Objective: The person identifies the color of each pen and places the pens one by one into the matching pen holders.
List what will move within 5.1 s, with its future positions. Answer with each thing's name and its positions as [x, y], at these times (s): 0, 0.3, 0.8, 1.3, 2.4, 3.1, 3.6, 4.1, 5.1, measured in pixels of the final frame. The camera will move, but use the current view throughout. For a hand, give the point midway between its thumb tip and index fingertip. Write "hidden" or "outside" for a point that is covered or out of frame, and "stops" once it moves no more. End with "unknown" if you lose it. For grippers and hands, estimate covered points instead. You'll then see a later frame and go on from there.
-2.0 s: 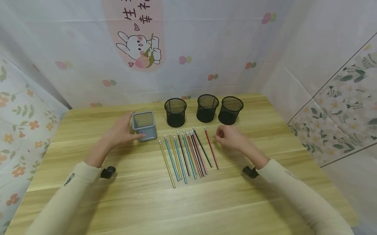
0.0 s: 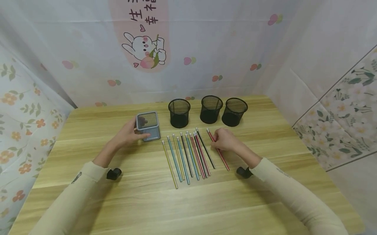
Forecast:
red pencil: [219, 150] [220, 148] [223, 143] [225, 137] [240, 102] [243, 83] [242, 90] [238, 102] [232, 104]
right hand: [217, 144] [219, 142] [222, 136] [225, 130] [242, 98] [245, 79] [244, 87] [239, 98] [237, 102]

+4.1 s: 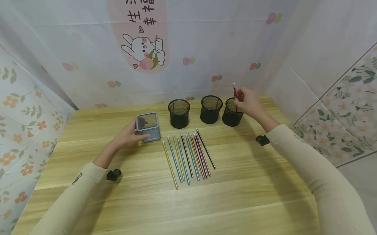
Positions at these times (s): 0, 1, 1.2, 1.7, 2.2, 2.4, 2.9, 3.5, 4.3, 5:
red pencil: [236, 102] [230, 104] [227, 103] stops
right hand: [238, 98] [237, 102] [237, 102] [237, 102] [232, 105] [229, 109] [220, 116] [213, 127] [207, 139] [206, 143]

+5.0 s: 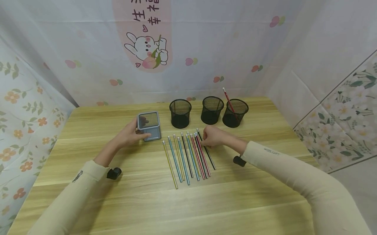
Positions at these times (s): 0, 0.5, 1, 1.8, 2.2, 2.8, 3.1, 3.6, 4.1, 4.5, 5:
black pencil: [206, 149] [208, 148] [208, 148] [208, 148] [209, 148] [210, 147] [212, 147] [213, 147] [216, 142] [215, 139] [214, 136]
right hand: [207, 144] [208, 143] [208, 143] [208, 143] [207, 143] [207, 143] [209, 143] [210, 143] [214, 137] [214, 133] [213, 130]

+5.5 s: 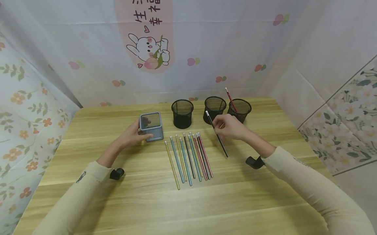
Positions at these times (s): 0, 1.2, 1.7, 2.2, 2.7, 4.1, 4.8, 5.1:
black pencil: [217, 134] [217, 107] [221, 89] [220, 93] [216, 104] [209, 102] stops
right hand: [217, 129] [219, 105] [223, 86] [222, 90] [218, 102] [215, 106] [207, 119] [206, 126]

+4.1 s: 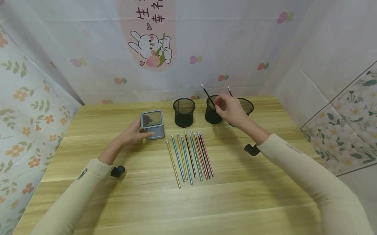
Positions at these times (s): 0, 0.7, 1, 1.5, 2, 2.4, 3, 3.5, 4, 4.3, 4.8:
right hand: [217, 105] [209, 118] [208, 125] [208, 134] [207, 140] [206, 141] [205, 144] [206, 145] [204, 145] [205, 146] [208, 144]

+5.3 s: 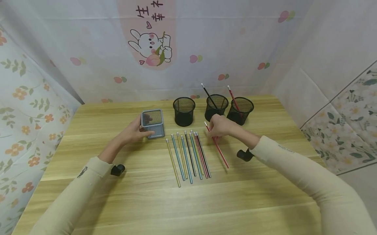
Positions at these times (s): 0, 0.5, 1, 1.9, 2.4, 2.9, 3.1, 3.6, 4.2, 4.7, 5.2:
red pencil: [217, 145] [226, 128] [237, 108] [246, 84] [246, 92] [242, 102] [241, 102] [239, 103] [237, 102] [234, 92] [234, 92]
right hand: [213, 136] [223, 117] [237, 97] [252, 76] [251, 86] [245, 95] [243, 98] [240, 98] [241, 98] [236, 98] [227, 103]

